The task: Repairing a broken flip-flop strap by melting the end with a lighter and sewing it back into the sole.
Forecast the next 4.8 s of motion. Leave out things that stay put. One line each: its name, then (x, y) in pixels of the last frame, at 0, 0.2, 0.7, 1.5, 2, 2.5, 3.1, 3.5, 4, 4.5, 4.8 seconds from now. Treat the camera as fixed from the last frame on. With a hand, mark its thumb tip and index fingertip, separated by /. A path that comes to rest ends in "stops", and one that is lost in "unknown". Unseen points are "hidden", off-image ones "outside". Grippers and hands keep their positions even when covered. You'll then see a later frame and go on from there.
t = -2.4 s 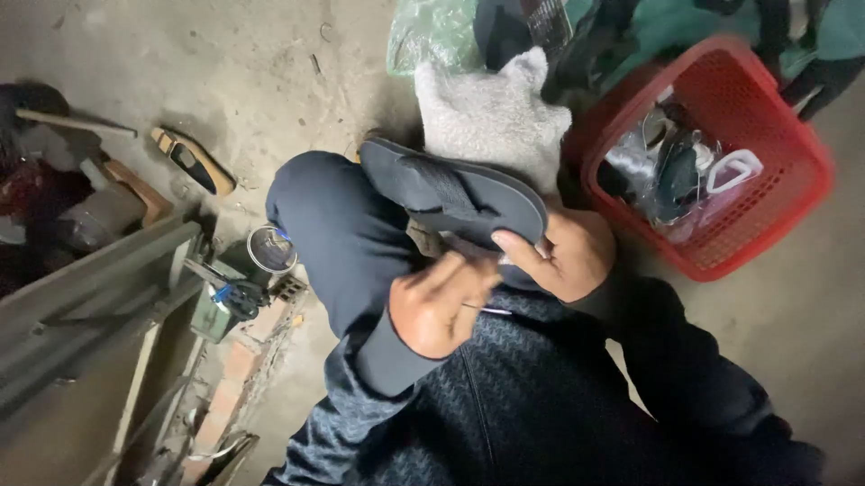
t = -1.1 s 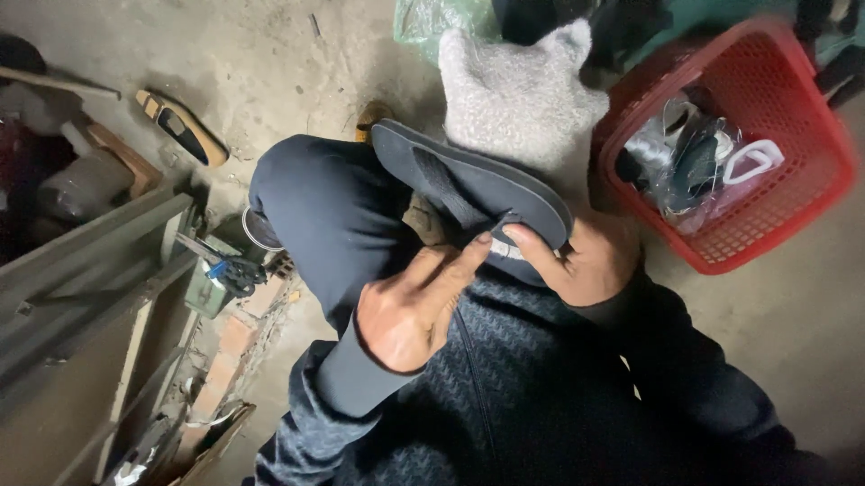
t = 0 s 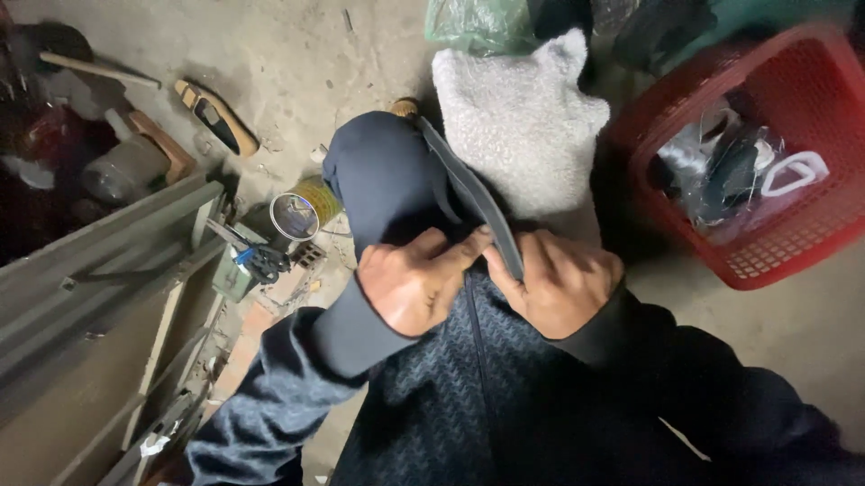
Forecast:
black flip-flop: (476, 198) (444, 213) (432, 226) (443, 230) (444, 227) (441, 224) (441, 224) (470, 211) (479, 202) (468, 210) (457, 220)
metal sewing awl: (435, 243) (422, 244) (438, 241) (426, 252) (418, 257) (332, 262) (363, 243) (442, 262) (447, 267) (467, 288) (450, 287)
thin dark thread: hidden hidden (516, 224) (471, 246) (472, 258) hidden hidden hidden hidden hidden hidden
left hand: (455, 260)/(485, 228) (416, 257)/(422, 235) (386, 256)/(399, 244) (426, 255)/(412, 265) (436, 270)/(400, 264) (350, 272)/(311, 273) (361, 250)/(359, 268) (421, 238)/(442, 219) (427, 242)/(453, 224) (480, 297)/(467, 312) (457, 287)/(431, 328)
right hand: (485, 249)/(531, 270) (423, 287)/(484, 278) (559, 213)/(564, 212) (476, 254)/(460, 237) (490, 258)/(477, 209) (496, 255)/(474, 247) (501, 340)/(488, 302) (480, 285)/(509, 251) (503, 274)/(511, 240) (485, 295)/(499, 239) (468, 308)/(479, 245)

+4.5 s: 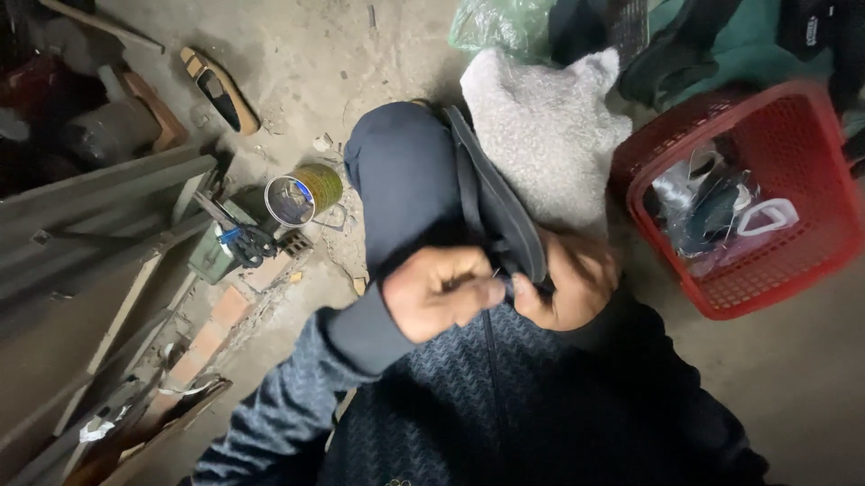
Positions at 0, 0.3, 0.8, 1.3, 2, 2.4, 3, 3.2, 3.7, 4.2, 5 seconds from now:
black flip-flop: (497, 200) (487, 207) (491, 204) (489, 211) (499, 208) (495, 200) (485, 193) (481, 197) (453, 205) (453, 205) (451, 214)
metal sewing awl: (487, 277) (470, 274) (476, 269) (477, 291) (481, 290) (482, 280) (462, 260) (454, 243) (442, 243) (457, 254) (434, 206)
thin dark thread: hidden hidden (484, 260) hidden hidden hidden hidden hidden (468, 228) (479, 280) (549, 258)
left hand: (499, 286)/(484, 300) (477, 275)/(448, 313) (474, 267)/(453, 308) (475, 255)/(480, 245) (471, 233)/(469, 246) (479, 226)/(473, 223) (478, 252)/(480, 254) (472, 248)/(477, 245) (468, 249)/(459, 261) (459, 250)/(428, 275) (453, 223)/(457, 230)
right hand: (506, 284)/(520, 233) (490, 295)/(502, 236) (510, 273)/(506, 251) (526, 258)/(509, 280) (529, 257)/(521, 273) (525, 255)/(515, 264) (508, 270)/(505, 237) (482, 280)/(495, 224) (476, 263)/(476, 234) (474, 288)/(488, 284) (505, 293)/(532, 259)

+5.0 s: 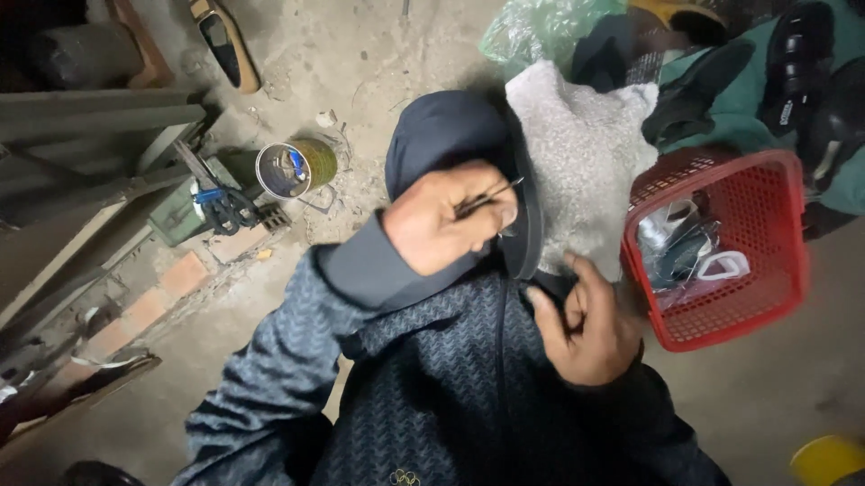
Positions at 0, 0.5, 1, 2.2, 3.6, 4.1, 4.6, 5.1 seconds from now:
black flip-flop: (524, 203) (530, 218) (537, 220) (519, 206) (568, 219) (592, 214) (592, 203) (597, 200)
metal sewing awl: (492, 194) (516, 176) (511, 184) (486, 227) (582, 215) (607, 236) (617, 233) (595, 238)
thin dark thread: (570, 268) (588, 265) (599, 262) hidden hidden hidden hidden hidden
left hand: (508, 215)/(511, 222) (528, 184)/(524, 201) (523, 197)/(516, 217) (478, 219)/(490, 224) (582, 221)/(580, 220) (564, 272)/(591, 237) (566, 262)/(602, 236) (547, 266)/(587, 238)
right hand: (533, 294)/(566, 264) (610, 289)/(629, 310) (659, 299)/(673, 331) (544, 275)/(563, 216) (614, 260)/(610, 265) (646, 247)/(620, 292) (647, 249)/(619, 282) (612, 258)/(612, 260)

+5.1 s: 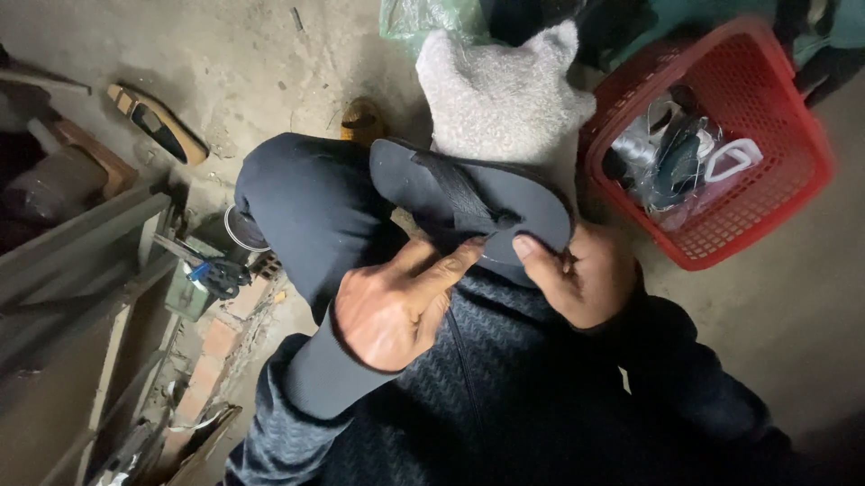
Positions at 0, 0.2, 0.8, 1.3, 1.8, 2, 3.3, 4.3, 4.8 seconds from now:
black flip-flop: (470, 200) (470, 199) (458, 196) (424, 224) (431, 201) (431, 200) (426, 192) (389, 237) (383, 237)
metal sewing awl: (487, 238) (493, 236) hidden hidden hidden hidden hidden (398, 253) (394, 251)
thin dark thread: hidden hidden hidden hidden hidden hidden hidden (481, 230) (516, 178)
left hand: (446, 283)/(477, 241) (457, 282)/(488, 237) (454, 291)/(488, 233) (399, 296)/(429, 264) (416, 277)/(442, 249) (426, 267)/(451, 240) (417, 256)/(442, 234) (350, 276)/(362, 259) (348, 272)/(360, 256)
right hand: (526, 243)/(538, 237) (518, 247)/(545, 249) (503, 244)/(531, 232) (438, 273)/(477, 265) (449, 259)/(483, 253) (450, 259)/(482, 246) (457, 254)/(490, 249) (549, 217)/(533, 218) (424, 263)/(420, 242)

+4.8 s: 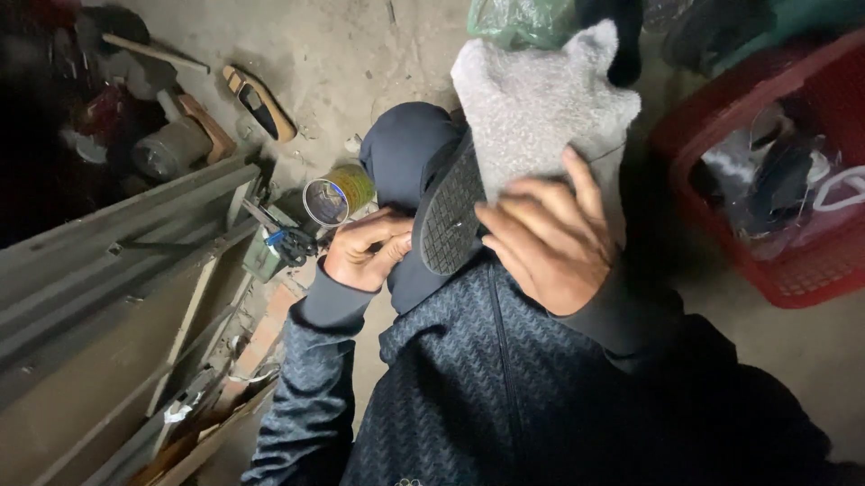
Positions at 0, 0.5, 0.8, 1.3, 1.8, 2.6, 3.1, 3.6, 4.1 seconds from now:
black flip-flop: (449, 209) (457, 207) (466, 203) (476, 193) (472, 200) (468, 210) (462, 208) (469, 207) (477, 206)
metal sewing awl: (457, 225) (435, 236) (442, 238) (468, 227) (459, 231) (449, 235) (431, 238) (415, 245) (458, 248)
thin dark thread: (595, 158) (475, 257) (487, 236) (493, 232) (498, 229) (498, 227) (488, 231) (479, 234) (471, 237)
left hand: (411, 240)/(424, 226) (427, 241)/(439, 235) (424, 248)/(442, 233) (438, 241)/(461, 228) (445, 245)/(458, 233) (453, 241)/(441, 250) (454, 232)/(410, 253) (430, 254)/(416, 231) (438, 262)/(453, 282)
right hand: (486, 236)/(485, 213) (490, 316)/(478, 316) (500, 251)/(493, 247) (504, 252)/(490, 237) (513, 237)/(505, 221) (512, 229)/(503, 184) (487, 226)/(478, 186) (460, 290)/(436, 245) (472, 280)/(464, 229)

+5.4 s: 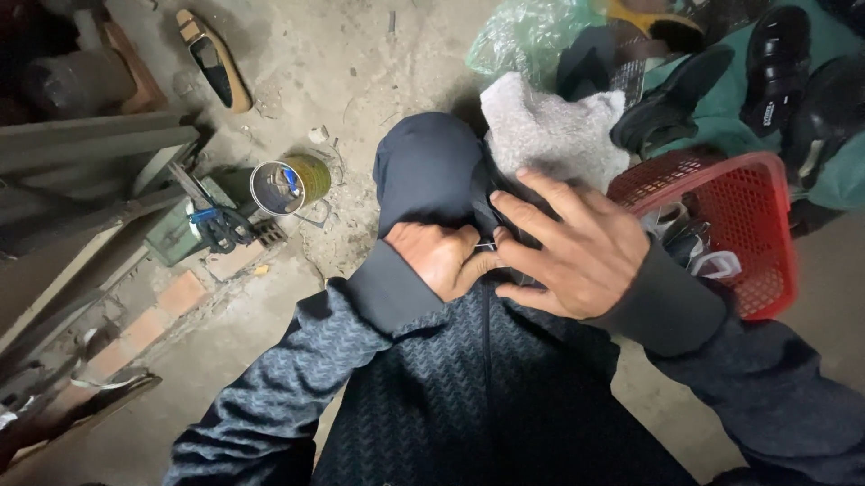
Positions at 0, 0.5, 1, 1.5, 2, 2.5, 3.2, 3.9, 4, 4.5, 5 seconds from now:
black flip-flop: (503, 209) (511, 218) (514, 215) (504, 221) (500, 223) (500, 223) (527, 216) (530, 214) (527, 214) (516, 232) (526, 217)
metal sewing awl: (482, 244) (484, 246) (494, 247) (398, 260) (409, 263) (430, 261) (461, 258) (517, 327) (499, 293) (513, 378) (524, 276)
thin dark thread: hidden (503, 241) (475, 246) (451, 251) (449, 247) (530, 277) hidden hidden hidden hidden hidden
left hand: (506, 258)/(459, 254) (469, 259)/(472, 249) (511, 254)/(481, 242) (436, 275)/(377, 275) (436, 268)/(400, 283) (426, 245)/(425, 251) (504, 282)/(512, 277) (511, 294)/(482, 326) (490, 272)/(465, 304) (502, 322)/(474, 358) (500, 245)/(524, 218)
right hand: (496, 289)/(502, 236) (507, 278)/(520, 227) (501, 285)/(518, 232) (482, 289)/(503, 238) (551, 285)/(534, 261) (597, 349)/(586, 334) (537, 264)/(548, 248) (539, 254)/(548, 232) (540, 257)/(545, 233) (522, 297)/(556, 273) (554, 267)/(564, 271)

